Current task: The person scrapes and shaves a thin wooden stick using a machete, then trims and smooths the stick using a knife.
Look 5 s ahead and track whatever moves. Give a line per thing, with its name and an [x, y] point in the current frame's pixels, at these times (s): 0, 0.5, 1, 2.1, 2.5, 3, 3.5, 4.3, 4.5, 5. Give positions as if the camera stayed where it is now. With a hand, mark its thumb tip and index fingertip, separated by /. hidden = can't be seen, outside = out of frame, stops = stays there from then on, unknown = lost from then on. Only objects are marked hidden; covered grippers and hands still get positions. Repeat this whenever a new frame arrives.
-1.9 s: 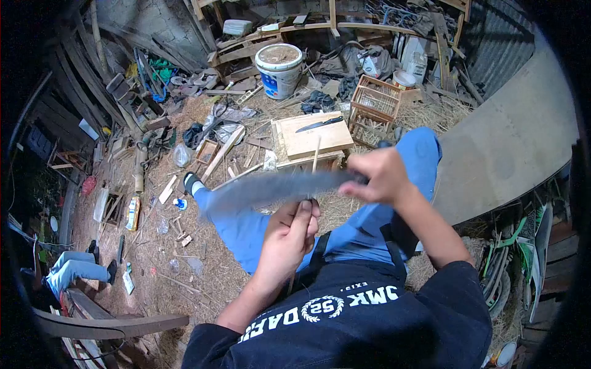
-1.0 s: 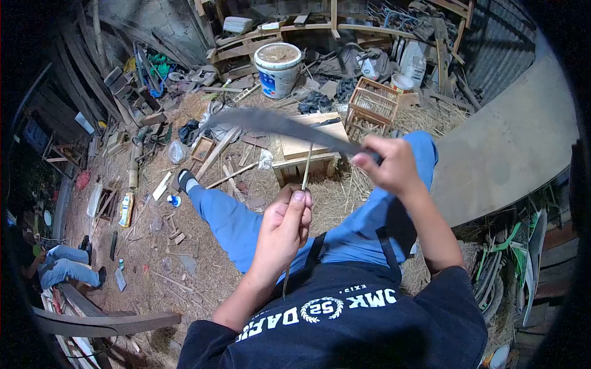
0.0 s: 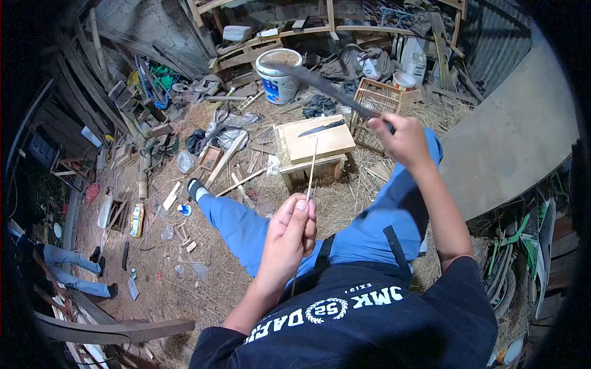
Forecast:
large machete with black handle: [337, 95] [298, 186] [297, 203] [296, 178] [342, 94] [318, 147] [358, 107] [361, 87] [353, 95] [297, 153]
thin wooden stick: [306, 210] [307, 210] [308, 215] [312, 205] [280, 207] [260, 158] [315, 186] [323, 197] [327, 199] [307, 192]
left hand: [301, 197]/[312, 212] [302, 199]/[311, 209] [306, 203]/[313, 214] [309, 190]/[318, 205] [276, 181]/[290, 185] [256, 162]/[259, 156] [287, 193]/[306, 183] [322, 201]/[325, 210] [324, 197]/[333, 205] [305, 176]/[315, 189]
right hand: [364, 133]/[383, 137] [341, 182]/[369, 167] [335, 202]/[365, 182] [351, 184]/[373, 173] [374, 123]/[390, 140] [328, 171]/[334, 189] [342, 133]/[349, 140] [353, 129]/[361, 132] [348, 136]/[355, 140] [341, 170]/[359, 170]

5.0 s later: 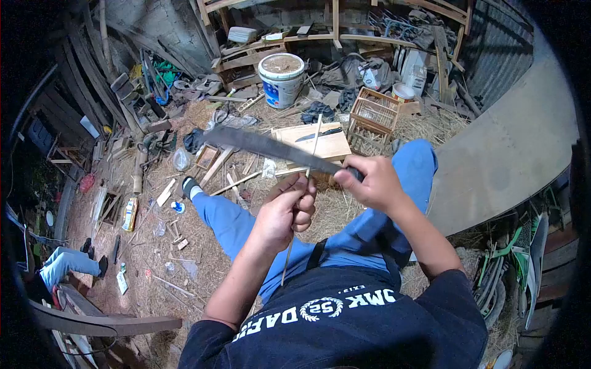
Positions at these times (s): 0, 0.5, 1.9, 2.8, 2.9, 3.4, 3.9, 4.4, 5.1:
large machete with black handle: [295, 155] [307, 188] [290, 173] [294, 168] [288, 176] [291, 167] [331, 119] [338, 96] [314, 102]
thin wooden stick: [303, 194] [306, 198] [292, 204] [293, 210] [293, 207] [297, 209] [296, 208] [302, 208] [290, 203]
left hand: [302, 178]/[311, 191] [306, 197]/[311, 207] [290, 201]/[298, 205] [292, 189]/[296, 196] [292, 192]/[296, 199] [296, 198]/[300, 204] [295, 198]/[303, 205] [299, 203]/[306, 212] [288, 198]/[297, 206]
right hand: [337, 173]/[354, 176] [342, 193]/[371, 167] [332, 184]/[358, 175] [322, 178]/[348, 165] [319, 185]/[346, 173] [326, 180]/[348, 174] [357, 146]/[371, 150] [356, 130]/[366, 135] [348, 130]/[357, 134]

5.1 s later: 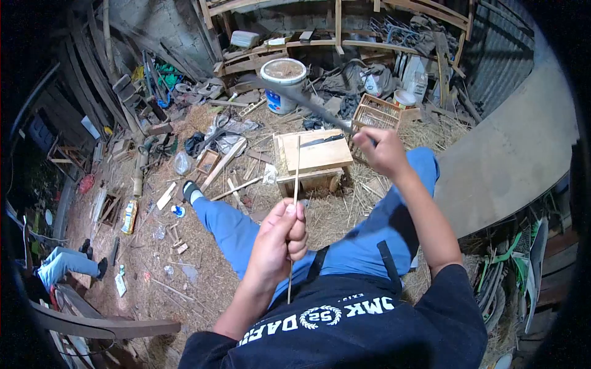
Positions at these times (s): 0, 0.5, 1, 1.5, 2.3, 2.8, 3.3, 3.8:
large machete with black handle: [319, 110] [331, 114] [321, 125] [299, 212] [340, 107] [330, 118] [295, 206] [293, 210]
thin wooden stick: [295, 212] [295, 217] [297, 217] [309, 218] [301, 218] [300, 220] [305, 218] [308, 218]
left hand: [292, 207]/[301, 215] [289, 208]/[297, 218] [299, 211]/[307, 217] [304, 213]/[311, 221] [299, 212]/[305, 223] [298, 214]/[304, 226] [302, 214]/[307, 225] [307, 215]/[315, 222]
right hand: [352, 139]/[361, 143] [351, 146]/[366, 148] [348, 158]/[366, 154] [339, 199]/[364, 184] [363, 137]/[376, 145] [351, 155]/[374, 155] [332, 206]/[361, 188] [334, 204]/[359, 186]

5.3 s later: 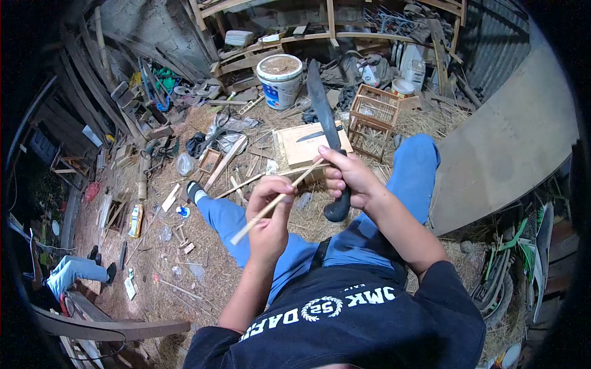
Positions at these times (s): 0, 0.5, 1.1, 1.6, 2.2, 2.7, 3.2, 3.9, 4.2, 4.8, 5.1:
large machete with black handle: [331, 137] [368, 88] [284, 184] [296, 190] [367, 76] [298, 166] [309, 134] [308, 140] [286, 207] [294, 165] [298, 162]
thin wooden stick: [280, 198] [313, 200] [322, 129] [320, 128] [271, 165] [316, 143] [304, 163] [303, 153] [305, 139] [300, 147] [298, 150]
left hand: [290, 193]/[288, 187] [304, 208]/[313, 219] [299, 185]/[307, 198] [299, 197]/[300, 219] [257, 222]/[265, 233] [294, 207]/[303, 216] [288, 213]/[294, 224] [283, 208]/[293, 215] [293, 202]/[300, 207] [284, 205]/[292, 212] [285, 212]/[293, 221]
right hand: [321, 150]/[319, 164] [349, 115]/[353, 127] [326, 194]/[347, 181] [327, 198]/[355, 171] [378, 103]/[385, 108] [332, 179]/[356, 174] [347, 155]/[369, 153] [339, 155]/[355, 160] [315, 212]/[343, 196] [331, 178]/[347, 173] [337, 171]/[355, 164]

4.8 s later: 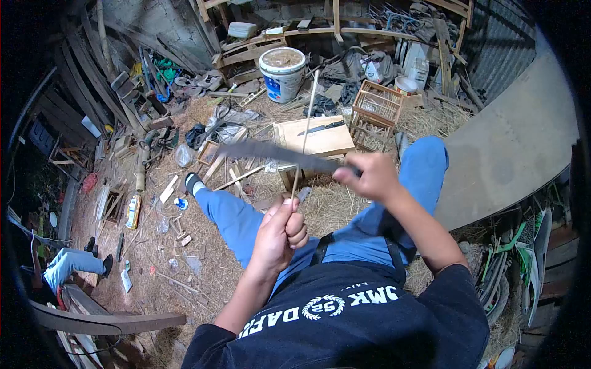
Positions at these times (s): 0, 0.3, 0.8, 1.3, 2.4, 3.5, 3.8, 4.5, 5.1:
large machete with black handle: [297, 159] [301, 156] [290, 197] [300, 150] [387, 87] [352, 104] [356, 118] [368, 124] [435, 119]
thin wooden stick: [305, 140] [303, 143] [306, 149] [304, 147] [333, 172] [300, 170] [282, 173] [255, 160] [347, 181]
left hand: [286, 199]/[295, 207] [288, 206]/[296, 215] [293, 201]/[300, 207] [287, 201]/[293, 209] [296, 228]/[297, 232] [298, 184]/[305, 186] [262, 164]/[265, 160] [259, 167]/[257, 155] [282, 201]/[282, 197]
right hand: [335, 173]/[351, 168] [341, 166]/[358, 159] [324, 197]/[347, 187] [336, 166]/[349, 169] [367, 118]/[371, 123] [352, 153]/[349, 164] [346, 169]/[347, 172] [349, 169]/[350, 168] [419, 157]/[420, 158]

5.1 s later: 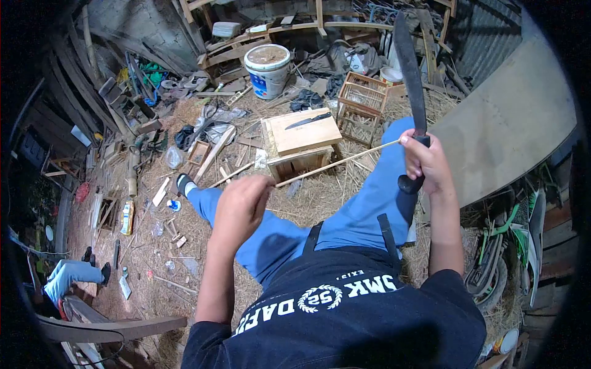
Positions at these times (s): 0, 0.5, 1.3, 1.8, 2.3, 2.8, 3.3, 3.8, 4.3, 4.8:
large machete with black handle: [416, 101] [454, 99] [371, 105] [325, 180] [335, 165] [335, 160] [359, 162] [390, 87] [393, 101] [394, 81]
thin wooden stick: [332, 165] [370, 158] [354, 107] [387, 100] [397, 101] [395, 112] [410, 117] [340, 140] [340, 164] [351, 157]
left hand: [270, 189]/[270, 185] [303, 194]/[303, 195] [332, 176]/[337, 185] [352, 187]/[361, 184] [352, 192]/[359, 188] [348, 191]/[354, 188] [353, 193]/[359, 189] [304, 193]/[308, 193] [298, 211]/[300, 209] [325, 187]/[331, 204]
right hand: [403, 139]/[404, 140] [436, 124]/[437, 125] [409, 148]/[402, 157] [364, 198]/[391, 180] [376, 184]/[394, 168] [382, 179]/[399, 169] [401, 176]/[413, 169] [401, 130]/[407, 141] [373, 119]/[369, 124] [371, 107]/[369, 113]

